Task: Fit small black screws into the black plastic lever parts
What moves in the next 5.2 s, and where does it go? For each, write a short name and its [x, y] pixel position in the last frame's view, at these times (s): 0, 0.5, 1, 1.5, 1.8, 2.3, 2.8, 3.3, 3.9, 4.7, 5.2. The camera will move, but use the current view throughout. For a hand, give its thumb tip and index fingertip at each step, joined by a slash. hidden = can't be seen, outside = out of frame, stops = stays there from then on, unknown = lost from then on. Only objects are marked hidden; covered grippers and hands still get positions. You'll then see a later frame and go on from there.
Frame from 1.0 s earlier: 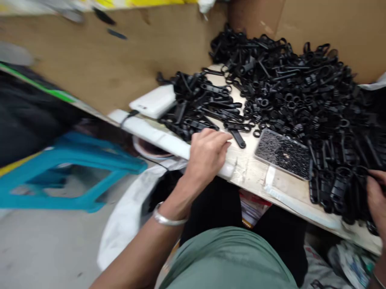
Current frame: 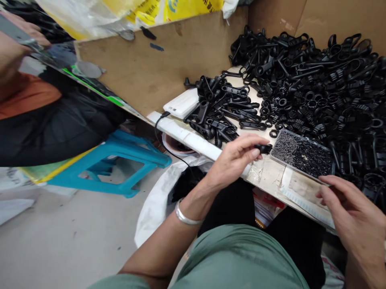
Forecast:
black plastic lever: [261, 149] [259, 165] [266, 173] [271, 171] [273, 172] [275, 171] [279, 178] stops
black plastic lever: [253, 125] [253, 125] [253, 125] [255, 125] [253, 130] [252, 134] [251, 139] stops
left hand: [259, 151]/[269, 145] [259, 164]/[266, 164] [250, 136]/[255, 123] [246, 134]/[254, 109] [247, 140]/[252, 123] [267, 169]/[270, 159] [269, 175]/[271, 179] [271, 176]/[272, 181] [270, 177]/[270, 183] [279, 149]/[277, 159] [278, 149]/[278, 161]
right hand: [324, 192]/[322, 183] [281, 178]/[281, 160] [278, 180]/[273, 171] [279, 180]/[277, 171] [282, 181]/[278, 172] [298, 172]/[293, 168] [310, 162]/[309, 162] [287, 184]/[282, 181] [290, 188]/[286, 190] [312, 163]/[312, 163] [319, 163]/[308, 162]

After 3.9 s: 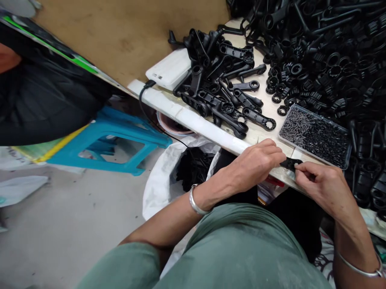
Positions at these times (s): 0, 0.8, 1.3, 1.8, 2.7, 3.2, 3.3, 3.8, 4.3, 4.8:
small black screw: hidden hidden hidden hidden hidden [321, 136] [320, 133] [322, 135] [327, 141] [326, 148]
left hand: [277, 161]/[277, 167] [290, 130]/[287, 141] [289, 130]/[287, 143] [289, 128]/[287, 140] [312, 125]/[326, 129] [321, 129]/[315, 120] [320, 129]/[317, 123] [325, 134]/[325, 130] [339, 148]/[323, 136] [333, 152]/[324, 141]
right hand: [298, 172]/[293, 174] [325, 147]/[323, 147] [334, 147]/[319, 145] [334, 145]/[326, 143] [324, 141]/[327, 138] [325, 139]/[326, 134] [322, 138]/[323, 131] [322, 137]/[322, 131] [336, 144]/[335, 138] [336, 152]/[332, 146]

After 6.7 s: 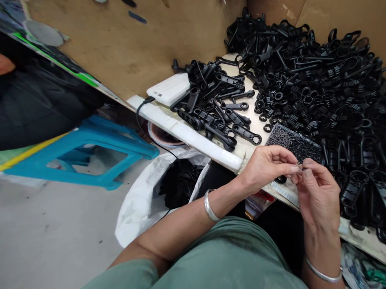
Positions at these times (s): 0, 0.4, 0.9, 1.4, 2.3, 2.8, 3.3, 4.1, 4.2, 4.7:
small black screw: [300, 167] [300, 167] [298, 170] [297, 172] [286, 182] hidden hidden hidden hidden hidden
left hand: [313, 172]/[296, 164] [312, 173]/[296, 167] [309, 173]/[294, 168] [300, 176]/[297, 172] [265, 178]/[270, 182] [266, 177]/[269, 183] [267, 178]/[270, 182] [266, 178]/[272, 183] [267, 178]/[271, 182] [275, 183]/[277, 185]
right hand: [303, 171]/[307, 167] [300, 171]/[304, 170] [298, 173]/[303, 169] [298, 177]/[298, 172] [288, 185]/[285, 186] [280, 183]/[278, 184] [281, 181]/[280, 184] [279, 181]/[279, 189] [279, 180]/[279, 188] [282, 185]/[292, 171]

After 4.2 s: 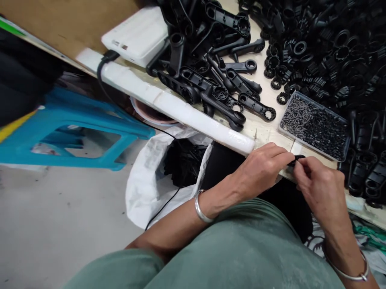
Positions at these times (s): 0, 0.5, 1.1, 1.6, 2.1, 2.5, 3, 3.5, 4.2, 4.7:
black plastic lever: [292, 162] [304, 163] [306, 159] outside [384, 128] [384, 133] stops
black plastic lever: [258, 107] [258, 107] [258, 107] [258, 107] [261, 106] [301, 150] [305, 167] stops
small black screw: hidden hidden hidden hidden hidden hidden hidden hidden [324, 144] [335, 155]
left hand: [284, 161]/[288, 165] [299, 169]/[300, 171] [302, 179]/[312, 174] [263, 120]/[266, 122] [267, 103]/[262, 114] [291, 147]/[292, 151] [300, 121]/[298, 134] [304, 120]/[299, 132] [316, 136]/[319, 139] [356, 164]/[325, 150]
right hand: [298, 163]/[296, 171] [307, 170]/[314, 153] [315, 165]/[312, 143] outside [382, 136]/[379, 126] [323, 144]/[321, 140] [320, 137]/[315, 138] [316, 135]/[312, 134] [329, 148]/[326, 142] [339, 164]/[335, 156]

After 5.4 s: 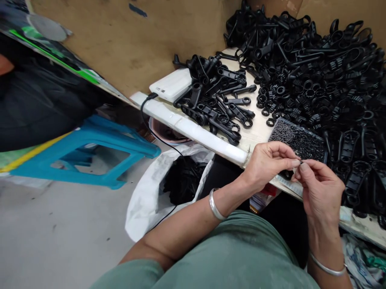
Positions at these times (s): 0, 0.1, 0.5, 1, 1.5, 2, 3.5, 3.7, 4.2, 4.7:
small black screw: [302, 161] [302, 162] [302, 164] [299, 171] [292, 175] hidden hidden hidden hidden hidden
left hand: [311, 166]/[295, 160] [307, 166]/[297, 161] [302, 166]/[299, 166] [281, 168]/[285, 169] [276, 173]/[278, 175] [282, 173]/[287, 175] [279, 178]/[285, 175] [279, 177]/[286, 176] stops
right hand: [299, 164]/[301, 162] [300, 165]/[301, 164] [302, 166]/[300, 164] [299, 173]/[298, 174] [296, 178]/[292, 180] [296, 181]/[292, 182] [292, 182]/[288, 181] [287, 182]/[286, 182] [291, 179]/[289, 184] [289, 178]/[289, 188]

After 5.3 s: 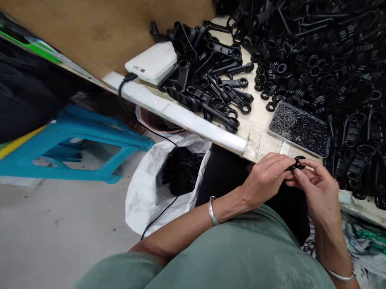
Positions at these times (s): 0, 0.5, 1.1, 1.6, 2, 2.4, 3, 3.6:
black plastic lever: [293, 165] [292, 157] [281, 151] [272, 146] stops
small black screw: hidden hidden hidden hidden hidden [307, 149] [306, 158] [302, 160]
left hand: [292, 168]/[298, 166] [292, 160]/[298, 157] [289, 156]/[294, 154] [293, 160]/[298, 164] [282, 158]/[290, 159] [298, 160]/[297, 158] [305, 160]/[296, 157] [305, 163]/[298, 159]
right hand: [294, 169]/[297, 162] [294, 161]/[293, 160] [306, 161]/[306, 167] [315, 142]/[313, 137] [308, 132]/[300, 135] [312, 151]/[308, 152] [307, 160]/[305, 160] [306, 163]/[304, 160]

